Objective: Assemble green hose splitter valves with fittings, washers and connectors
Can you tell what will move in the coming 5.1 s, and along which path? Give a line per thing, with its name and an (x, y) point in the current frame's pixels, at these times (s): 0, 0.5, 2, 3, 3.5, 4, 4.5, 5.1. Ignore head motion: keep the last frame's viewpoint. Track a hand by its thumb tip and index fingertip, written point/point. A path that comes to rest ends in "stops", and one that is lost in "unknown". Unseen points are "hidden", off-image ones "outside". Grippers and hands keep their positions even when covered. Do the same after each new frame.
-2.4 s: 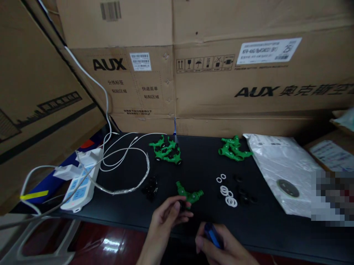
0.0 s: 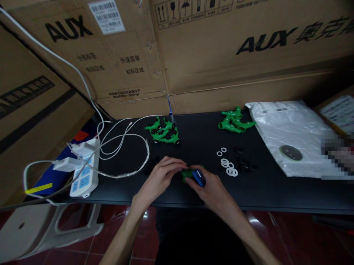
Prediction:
blue-handled screwdriver: (201, 181) (200, 181) (209, 185) (214, 185) (233, 174) (229, 132) (214, 130) (206, 130)
left hand: (180, 169)/(188, 169) (180, 170)/(190, 170) (154, 164)/(158, 158) (156, 162)/(159, 164) (168, 161)/(173, 160) (178, 168)/(184, 168) (178, 173)/(187, 169) (182, 169)/(187, 170)
right hand: (187, 178)/(187, 170) (187, 178)/(186, 170) (190, 181)/(190, 171) (194, 179)/(192, 170) (207, 167)/(200, 155) (221, 89)/(214, 104) (202, 92)/(202, 107) (201, 93)/(195, 110)

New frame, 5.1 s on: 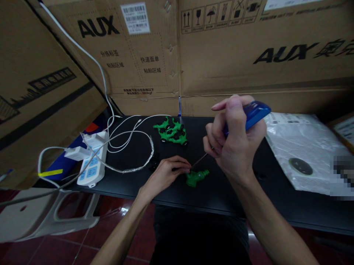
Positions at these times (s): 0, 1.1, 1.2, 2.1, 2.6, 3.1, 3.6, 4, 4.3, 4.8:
blue-handled screwdriver: (228, 131) (208, 141) (205, 139) (199, 133) (205, 132) (203, 132) (199, 151) (199, 157) (204, 155) (204, 153)
left hand: (189, 170)/(194, 171) (189, 171)/(193, 171) (189, 171)/(194, 170) (192, 173)/(193, 171) (190, 172)/(193, 171) (189, 173)/(194, 170) (189, 172)/(195, 169) (192, 174)/(194, 168) (192, 174)/(194, 169) (180, 176)/(183, 171)
right hand: (228, 96)/(219, 111) (226, 107)/(211, 114) (228, 107)/(206, 108) (196, 104)/(210, 102) (196, 110)/(213, 105) (210, 101)/(195, 112) (211, 112)/(199, 130) (211, 120)/(195, 130) (223, 111)/(203, 129) (207, 91)/(199, 136)

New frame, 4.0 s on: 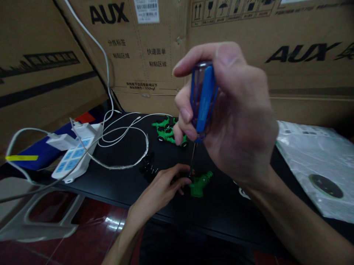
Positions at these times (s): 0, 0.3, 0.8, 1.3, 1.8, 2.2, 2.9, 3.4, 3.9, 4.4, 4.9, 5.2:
blue-handled screwdriver: (201, 121) (210, 122) (210, 115) (205, 115) (204, 120) (197, 128) (197, 123) (194, 125) (202, 127) (201, 123) (204, 119) (197, 127)
left hand: (189, 180)/(192, 173) (189, 180)/(192, 174) (174, 179)/(178, 174) (132, 163)/(136, 158) (154, 163)/(158, 154) (165, 160)/(169, 149) (195, 180)/(197, 175) stops

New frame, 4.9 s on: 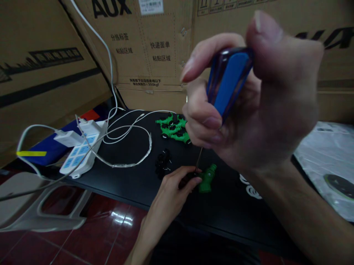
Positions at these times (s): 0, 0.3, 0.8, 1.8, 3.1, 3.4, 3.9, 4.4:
blue-handled screwdriver: hidden (211, 118) (250, 96) (209, 123) (210, 119) (206, 122) (210, 120) (220, 121)
green Y-shaped hose splitter: (206, 181) (205, 183) (207, 183) (204, 187) stops
left hand: (200, 179)/(202, 172) (199, 180)/(202, 173) (195, 178)/(202, 174) (194, 179)/(204, 172) (194, 179)/(204, 173) (193, 179)/(203, 172) stops

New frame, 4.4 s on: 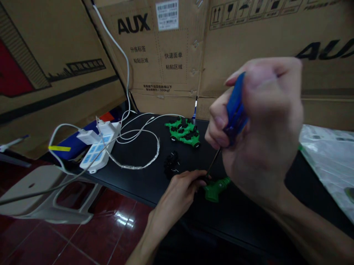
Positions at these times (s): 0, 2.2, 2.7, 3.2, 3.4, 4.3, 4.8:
blue-handled screwdriver: (233, 125) hidden hidden outside outside (346, 81) (333, 85)
small black valve knob: hidden hidden (207, 155) (221, 151) (218, 153) (223, 162) (217, 175)
left hand: (199, 182)/(211, 174) (175, 153)/(180, 152) (208, 154)/(214, 149) (223, 149)/(218, 151) (221, 150)/(216, 152) (225, 168)/(228, 156) (224, 186)/(225, 175)

